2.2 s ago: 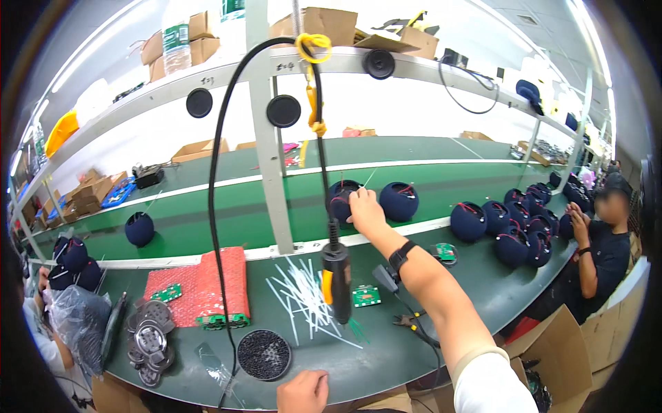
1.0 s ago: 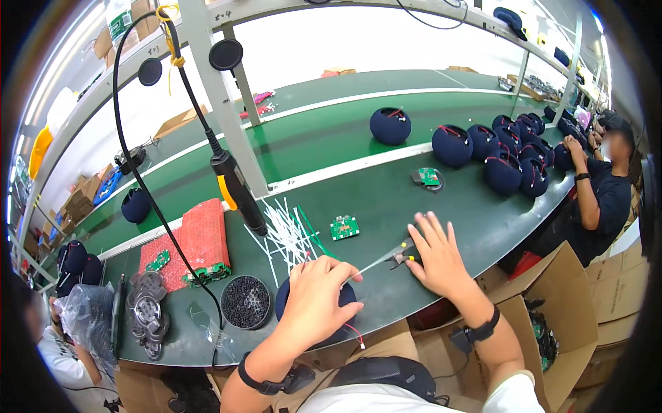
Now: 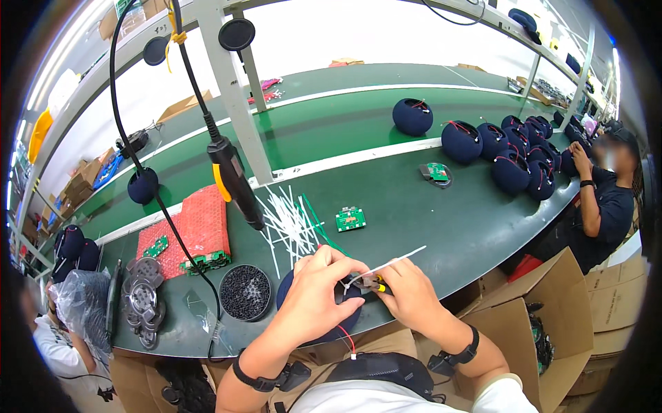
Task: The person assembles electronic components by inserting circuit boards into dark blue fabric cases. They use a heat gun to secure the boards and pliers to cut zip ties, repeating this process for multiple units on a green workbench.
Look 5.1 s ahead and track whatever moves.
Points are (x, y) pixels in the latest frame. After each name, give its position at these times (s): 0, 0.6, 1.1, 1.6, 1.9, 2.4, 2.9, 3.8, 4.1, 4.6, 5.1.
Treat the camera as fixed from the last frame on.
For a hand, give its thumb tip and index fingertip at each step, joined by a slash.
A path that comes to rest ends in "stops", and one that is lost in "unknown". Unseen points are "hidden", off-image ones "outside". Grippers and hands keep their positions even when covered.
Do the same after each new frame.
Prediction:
dark blue round fabric case: (317, 305) (316, 304) (326, 306) (317, 303) (316, 299) (464, 175) (484, 174) stops
dark blue round fabric case: (143, 186) (143, 186) (143, 186) (143, 186) (143, 186) (143, 186) (143, 186) (143, 186) (169, 175) (151, 188) (279, 339)
black and yellow cutting pliers: (379, 285) (376, 290) (371, 290) (420, 239) (420, 239) (420, 239) (420, 239) (415, 245) (397, 246) (405, 248) (440, 246)
white zip tie: (388, 264) (391, 268) (381, 256) (304, 238) (305, 233) (317, 264) stops
left hand: (359, 303)/(366, 274) (360, 302)/(365, 276) (352, 276)/(350, 273) (298, 242)/(298, 235) (286, 239)/(289, 227) (287, 310)/(291, 302) (298, 318)/(300, 312) (158, 195)/(156, 185) (176, 186)/(170, 164) (152, 206)/(142, 188) (252, 375)/(251, 361)
right hand: (379, 294)/(377, 274) (377, 297)/(373, 278) (367, 294)/(373, 284) (378, 282)/(385, 245) (341, 330)/(333, 303) (462, 210)/(483, 187) (451, 222)/(462, 196) (420, 264)/(429, 254) (404, 262)/(413, 254) (402, 261)/(413, 254) (425, 256)/(435, 242)

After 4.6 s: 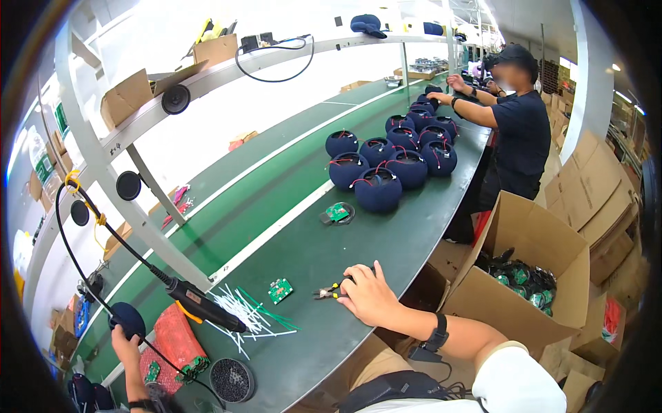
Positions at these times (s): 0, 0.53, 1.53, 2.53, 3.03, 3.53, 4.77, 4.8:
dark blue round fabric case: (127, 323) (254, 397) (292, 353) (285, 355) (376, 234) (438, 187) (435, 193) (435, 193)
black and yellow cutting pliers: (336, 291) (356, 277) (332, 333) (345, 284) stops
white zip tie: hidden (211, 343) (334, 297) (240, 314) hidden hidden hidden hidden
left hand: (136, 338)/(121, 325) outside (321, 361)/(306, 328) (249, 326)/(229, 313) (283, 384)/(274, 373) (286, 382)/(284, 375) (166, 371)/(165, 369) (159, 368)/(158, 365)
right hand: (343, 301)/(348, 291) (352, 290)/(356, 274) (339, 340)/(328, 326) (320, 375)/(295, 346) (391, 266)/(402, 234) (446, 199)/(455, 181) (362, 287)/(357, 278) (360, 288)/(355, 278)

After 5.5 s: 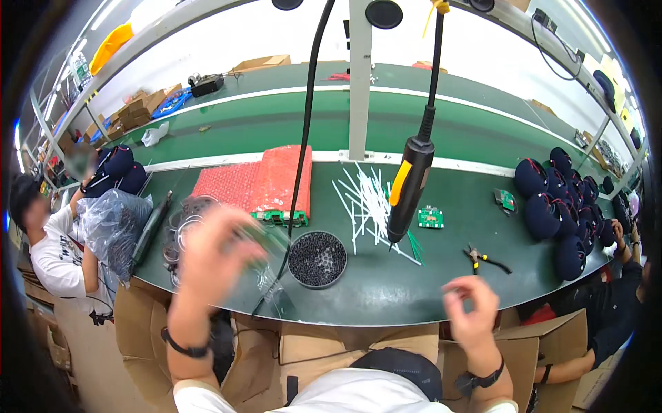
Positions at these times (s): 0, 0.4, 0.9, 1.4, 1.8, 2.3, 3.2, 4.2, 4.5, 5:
green circuit board: (236, 244) (357, 294) (348, 260) (327, 207) stops
green circuit board: (257, 246) (394, 285) (429, 256) (428, 240) (432, 270) (429, 283) (433, 284) (385, 292) (385, 298) (391, 292)
round dark plastic cover: (189, 238) (189, 238) (189, 238) (189, 238) (189, 238) (191, 229) (380, 294) (380, 300) (383, 301) (391, 302)
left hand: (260, 248)/(253, 223) (367, 301)/(359, 283) (354, 262)/(349, 253) (333, 209)/(327, 187) (295, 294)/(294, 287) (198, 237)/(174, 221) (371, 299)/(364, 270) (380, 330)/(378, 289) (374, 328)/(382, 299) (383, 310)/(384, 290)
right hand: (446, 298)/(452, 282) (385, 284)/(389, 275) (421, 248)/(418, 251) (425, 238)/(429, 225) (437, 269)/(439, 253) (437, 280)/(444, 265) (433, 287)/(442, 264) (398, 292)/(397, 276) (400, 306)/(400, 287) (399, 305)/(394, 288)

